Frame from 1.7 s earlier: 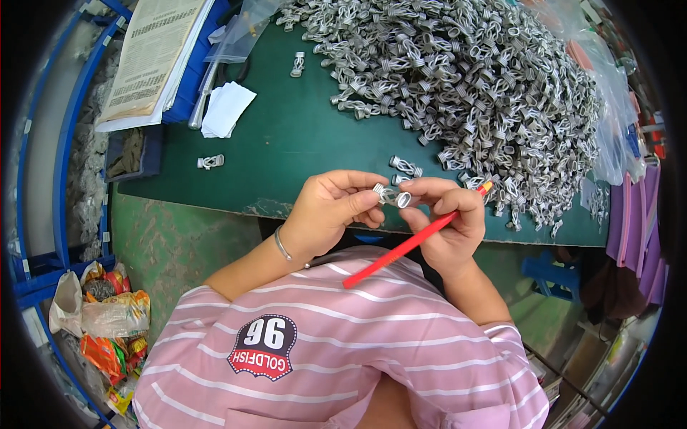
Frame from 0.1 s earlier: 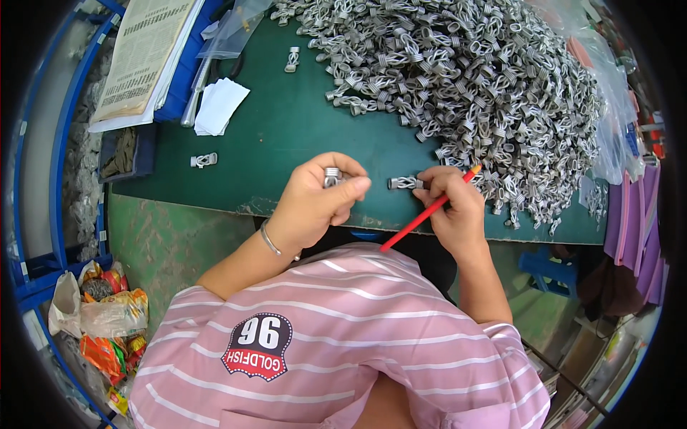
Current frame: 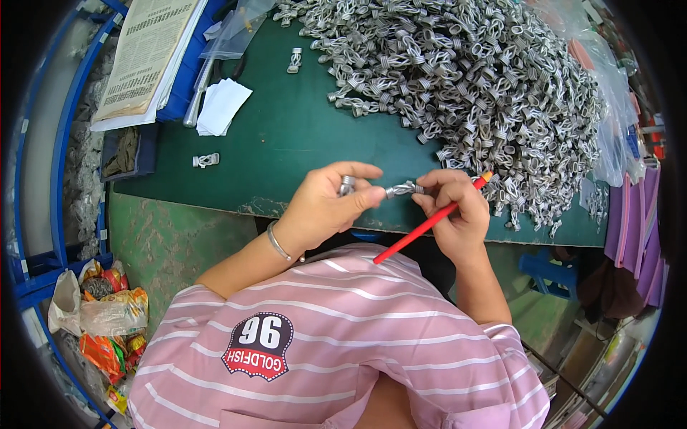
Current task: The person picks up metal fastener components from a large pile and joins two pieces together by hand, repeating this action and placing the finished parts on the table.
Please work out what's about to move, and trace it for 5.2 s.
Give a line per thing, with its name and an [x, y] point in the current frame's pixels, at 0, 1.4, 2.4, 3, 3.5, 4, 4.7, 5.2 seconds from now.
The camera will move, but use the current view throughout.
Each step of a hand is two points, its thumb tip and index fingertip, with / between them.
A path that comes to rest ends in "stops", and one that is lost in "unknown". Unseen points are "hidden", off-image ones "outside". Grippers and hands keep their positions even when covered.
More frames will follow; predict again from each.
red pencil: [433, 220] [414, 206] [404, 157] [421, 227] [410, 262] [402, 218] [470, 220] [619, 133]
silver metal fastener: hidden hidden [382, 189] [392, 193] [368, 211] [345, 223] hidden hidden
left hand: [377, 190]/[379, 179] [353, 135]/[352, 122] [364, 168]/[371, 158] [381, 201]/[382, 181] [360, 193]/[384, 186] [333, 215]/[352, 196] [346, 223]/[360, 222] [317, 238]/[328, 244]
right hand: [419, 196]/[441, 201] [410, 167]/[422, 172] [397, 152]/[410, 140] [409, 187]/[430, 184] [385, 225]/[422, 220] [398, 198]/[411, 200] [472, 172]/[498, 188] [627, 128]/[628, 138]

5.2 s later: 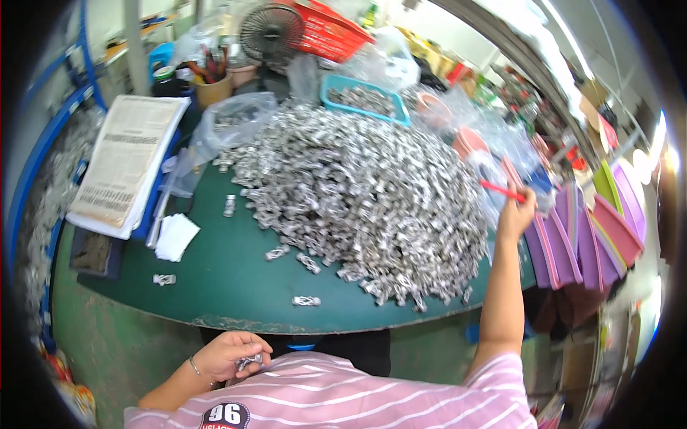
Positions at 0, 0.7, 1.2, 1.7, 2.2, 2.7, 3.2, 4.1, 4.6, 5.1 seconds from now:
red pencil: [505, 191] [385, 295] [325, 312] [335, 333] [330, 338] [318, 289] [323, 324] [286, 282] [339, 318] [322, 330]
silver metal fastener: [277, 253] [277, 253] [277, 253] [277, 253] [277, 253] [277, 253] [277, 253] [276, 264] [297, 294] [298, 302]
silver metal fastener: [308, 263] [308, 263] [308, 263] [308, 263] [308, 263] [303, 265] [300, 304] [252, 285] [271, 302] [270, 305]
silver metal fastener: [306, 301] [306, 301] [305, 300] [303, 314] [304, 310] [258, 295] [268, 312] [243, 306] [264, 306] hidden
left hand: [257, 344]/[267, 348] [313, 303]/[320, 298] [271, 361]/[274, 352] [293, 322]/[293, 311] [293, 312]/[295, 299] [274, 292]/[272, 285] [293, 309]/[293, 297] [242, 280]/[251, 269] [291, 306]/[291, 296] [287, 302]/[295, 294]
right hand: [511, 182]/[514, 189] [382, 260]/[394, 266] [322, 305]/[330, 298] [321, 310]/[334, 305] [313, 325]/[342, 318] [313, 277]/[325, 271] [310, 310]/[331, 300] [283, 268]/[288, 260] [317, 286]/[329, 283] [305, 313]/[335, 306]

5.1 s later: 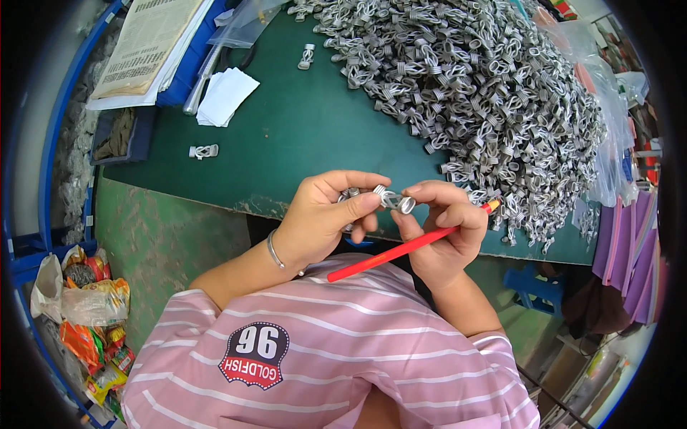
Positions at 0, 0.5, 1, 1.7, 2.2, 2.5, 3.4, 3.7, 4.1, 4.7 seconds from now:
red pencil: [413, 245] [407, 215] [397, 208] [422, 249] [393, 164] [426, 198] [425, 222] [455, 114] [481, 138] [406, 185]
silver metal fastener: hidden hidden [381, 175] [402, 208] [342, 245] hidden hidden hidden hidden hidden
silver metal fastener: hidden hidden [396, 135] [396, 135] [397, 133] [404, 152] [359, 195] [352, 145] [372, 115] [364, 97]
left hand: [373, 194]/[384, 184] [389, 99]/[380, 82] [370, 175]/[377, 158] [385, 204]/[391, 192] [360, 229]/[366, 232] [374, 199]/[378, 196] [365, 165]/[381, 174] [345, 118]/[366, 118] [361, 79]/[387, 74] [346, 67]/[366, 58]
right hand: [395, 215]/[440, 216] [409, 179]/[426, 189] [399, 175]/[413, 175] [398, 221]/[445, 222] [393, 150]/[414, 146] [422, 160]/[436, 164] [418, 185]/[441, 192] [456, 104]/[469, 96] [483, 104]/[500, 102] [410, 170]/[419, 164]

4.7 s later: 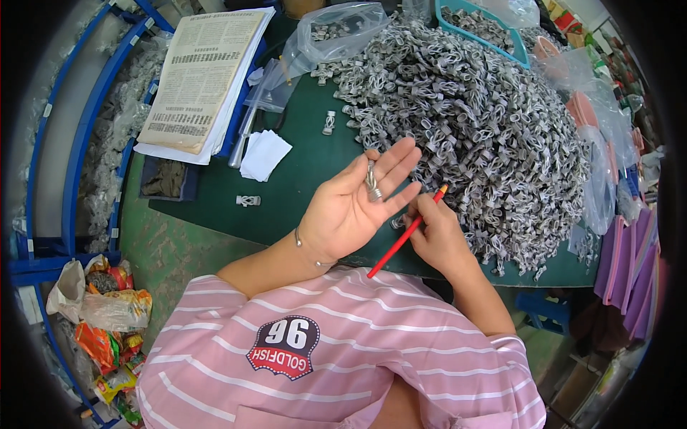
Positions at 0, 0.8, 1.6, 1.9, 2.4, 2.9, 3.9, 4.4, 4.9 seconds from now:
red pencil: [408, 232] [430, 248] [399, 244] [423, 245] [476, 267] [479, 273] [501, 260] [441, 249] [455, 244]
silver metal fastener: [372, 182] [371, 209] [380, 207] [400, 201] [404, 207] [408, 217] hidden hidden hidden
silver metal fastener: [401, 221] [416, 212] [414, 213] [413, 214] [413, 214] [413, 214] [413, 214] [409, 205] [415, 214]
left hand: [361, 154]/[374, 153] [403, 216]/[407, 196] [354, 158]/[382, 189] [389, 200]/[399, 188] [396, 215]/[405, 197] [400, 221]/[407, 206] [376, 112]/[384, 105] [393, 207]/[394, 197] [399, 219]/[403, 202]
right hand: [412, 219]/[419, 216] [425, 217]/[441, 218] [382, 226]/[408, 223] [416, 214]/[436, 210] [437, 230]/[440, 225] [430, 240]/[433, 239] [480, 227]/[472, 222] [419, 217]/[425, 210] [422, 221]/[433, 209]

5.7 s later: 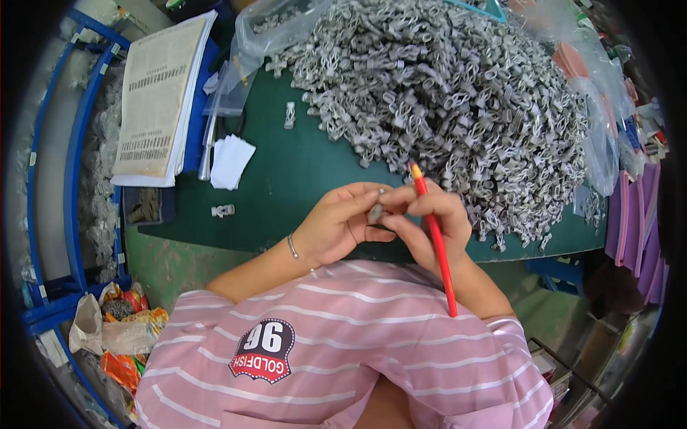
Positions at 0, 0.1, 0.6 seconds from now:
red pencil: [435, 236] [459, 233] [460, 222]
left hand: [375, 190]/[390, 189] [392, 169]/[386, 165] [385, 123]/[386, 115]
right hand: [389, 218]/[412, 208] [420, 200]/[440, 197] [432, 180]/[443, 176]

